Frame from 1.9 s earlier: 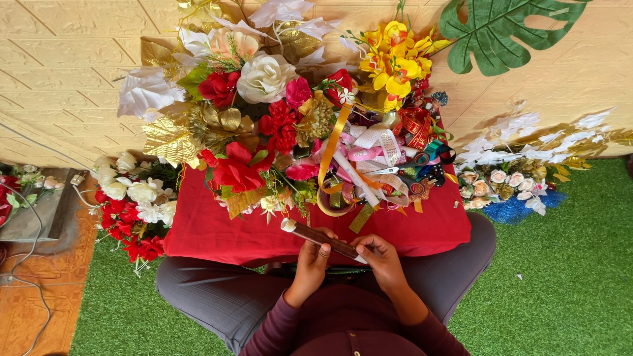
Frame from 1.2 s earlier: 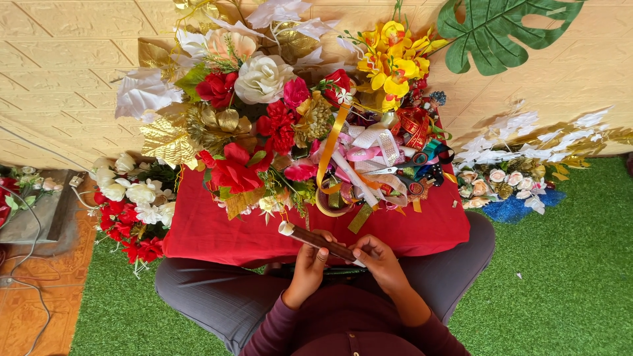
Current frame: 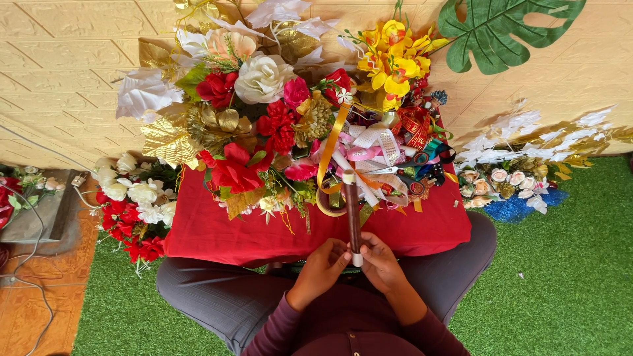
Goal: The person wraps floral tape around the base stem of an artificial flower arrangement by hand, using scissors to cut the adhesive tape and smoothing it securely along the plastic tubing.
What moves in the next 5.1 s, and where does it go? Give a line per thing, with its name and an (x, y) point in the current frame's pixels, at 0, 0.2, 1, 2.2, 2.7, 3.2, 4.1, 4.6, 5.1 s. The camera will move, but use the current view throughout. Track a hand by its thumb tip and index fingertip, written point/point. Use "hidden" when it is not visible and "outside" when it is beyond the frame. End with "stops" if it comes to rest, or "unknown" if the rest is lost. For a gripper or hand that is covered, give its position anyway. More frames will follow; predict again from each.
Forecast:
left hand: (351, 254)/(348, 251) (353, 253)/(349, 249) (345, 247)/(357, 264) (349, 250)/(362, 268) (352, 252)/(362, 266) (349, 250)/(356, 268) (353, 249)/(357, 255) (352, 249)/(356, 264) (352, 249)/(360, 259)

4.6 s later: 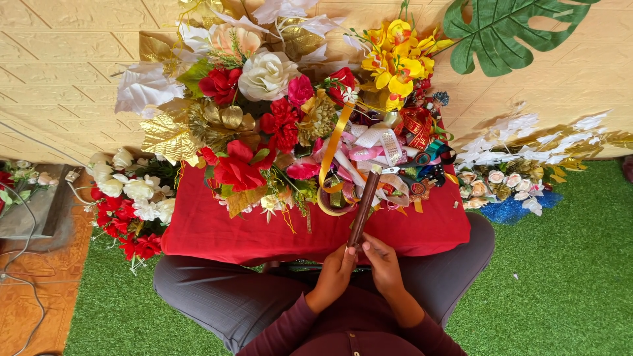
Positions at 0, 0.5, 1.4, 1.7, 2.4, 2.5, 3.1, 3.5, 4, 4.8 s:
brown wrapped tube with white ends: (363, 212) (363, 212) (362, 213) (355, 208) (351, 197) (346, 193) (356, 190) (344, 186) (345, 188) (336, 185)
yellow tape roll: (336, 199) (336, 199) (336, 199) (336, 199) (336, 199) (336, 199) (336, 199) (336, 199) (348, 203) (396, 217)
left hand: (351, 249)/(355, 264) (351, 249)/(359, 258) (351, 250)/(350, 259) (343, 246)/(347, 255) (345, 237)/(349, 246) (342, 234)/(348, 244) (350, 231)/(350, 236) (341, 225)/(348, 227) (341, 227)/(346, 231) (332, 225)/(341, 236)
right hand: (364, 244)/(356, 232) (358, 247)/(357, 232) (360, 245)/(355, 234) (375, 240)/(368, 233) (453, 207)/(449, 207) (458, 203)/(457, 203) (448, 203)/(448, 200) (365, 242)/(359, 235) (359, 236)/(353, 229) (422, 227)/(409, 231)

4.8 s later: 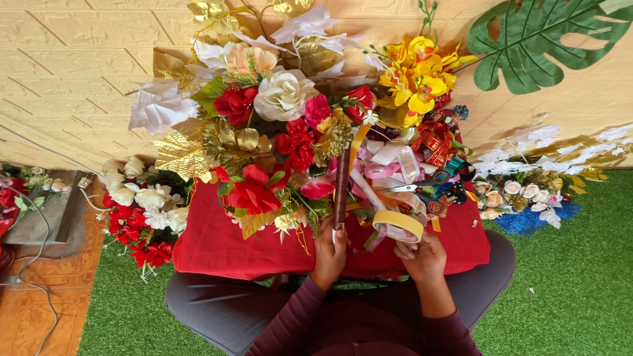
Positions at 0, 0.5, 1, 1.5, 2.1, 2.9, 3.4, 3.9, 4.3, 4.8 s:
brown wrapped tube with white ends: (341, 190) (341, 191) (340, 192) (341, 193) (340, 192) (331, 188) (331, 187) (336, 189) (345, 195) (353, 217)
yellow tape roll: (398, 226) (446, 230) (469, 248) (439, 253) (392, 248) (363, 266) (367, 265) (371, 255) (374, 262) (373, 261)
left hand: (336, 229)/(345, 240) (338, 232)/(345, 239) (337, 233)/(341, 238) (337, 233)/(342, 240) (337, 234)/(346, 242) (328, 225)/(341, 234) (330, 227)/(340, 234) (333, 229)/(344, 236) (340, 238)/(352, 245) (355, 261)/(360, 258)
right hand: (427, 233)/(414, 237) (436, 230)/(433, 239) (452, 240)/(447, 250) (442, 238)/(425, 249) (398, 228)/(389, 238) (352, 245)/(350, 257) (375, 235)/(366, 241) (370, 250)/(366, 235) (374, 257)/(373, 240) (384, 246)/(387, 247)

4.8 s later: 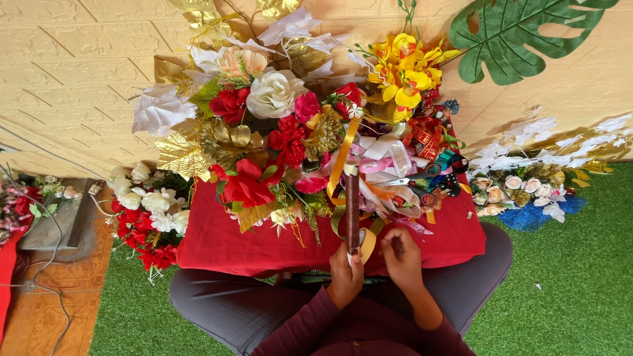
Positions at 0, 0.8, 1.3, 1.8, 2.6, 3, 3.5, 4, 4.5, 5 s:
brown wrapped tube with white ends: (352, 213) (334, 209) (336, 207) (354, 204) (366, 203) (366, 201) (358, 199) stops
scissors with black and red handles: (411, 183) (411, 183) (411, 183) (411, 183) (411, 183) (411, 183) (411, 183) (411, 183) (412, 183) (431, 193)
left hand: (355, 255)/(361, 253) (339, 251)/(348, 252) (344, 249)/(350, 248) (357, 247)/(354, 244) (367, 249)/(361, 241) (367, 246)/(360, 239) (359, 243)/(354, 240) stops
right hand: (384, 240)/(386, 241) (389, 247)/(378, 245) (365, 236)/(354, 233) (376, 251)/(374, 244) (376, 247)/(376, 250) (377, 246)/(378, 250) (389, 244)/(388, 248) (432, 200)/(428, 181) (429, 195)/(419, 164) (449, 215)/(452, 181)

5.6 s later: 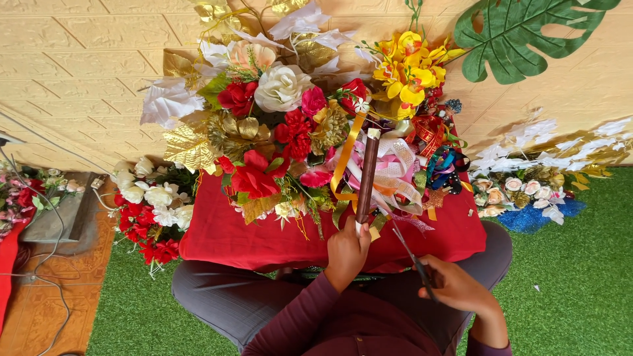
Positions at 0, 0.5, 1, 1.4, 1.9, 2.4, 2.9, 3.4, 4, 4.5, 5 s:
brown wrapped tube with white ends: (366, 181) (373, 180) (377, 184) (378, 185) (377, 185) (376, 185) (375, 186) stops
scissors with black and red handles: (415, 261) (403, 265) (401, 263) (401, 264) (403, 264) (401, 264) (404, 264) (409, 260) (431, 242) stops
right hand: (416, 293)/(414, 274) (404, 295)/(407, 282) (399, 292)/(407, 284) (398, 292)/(409, 285) (401, 294)/(408, 286) (399, 295)/(408, 287) (401, 294)/(408, 287) (406, 289)/(410, 282) (452, 257)/(438, 235) (400, 236)/(398, 229) (396, 232)/(397, 232)

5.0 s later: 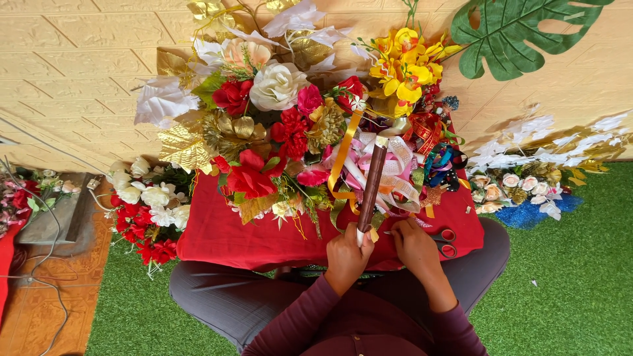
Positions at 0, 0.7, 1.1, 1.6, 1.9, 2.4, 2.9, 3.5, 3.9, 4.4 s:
brown wrapped tube with white ends: (371, 189) (369, 198) (351, 191) (354, 194) (366, 199) (382, 209) (382, 207) (383, 209) (382, 208) (378, 205)
yellow tape roll: (373, 235) (372, 243) (387, 237) (425, 212) stops
left hand: (368, 235)/(359, 229) (361, 241)/(360, 240) (345, 232)/(357, 241) (345, 234)/(358, 247) (362, 244)/(368, 252) (373, 252)/(371, 246) (373, 252)/(375, 238) (368, 248)/(378, 244) (368, 247)/(369, 262) (366, 246)/(369, 258)
right hand: (393, 231)/(394, 231) (376, 251)/(384, 217) (397, 250)/(419, 214) (412, 228)/(440, 204) (401, 242)/(425, 211) (374, 248)/(410, 210) (377, 246)/(408, 210) (375, 245)/(405, 209) (375, 245)/(403, 210) (389, 245)/(384, 243)

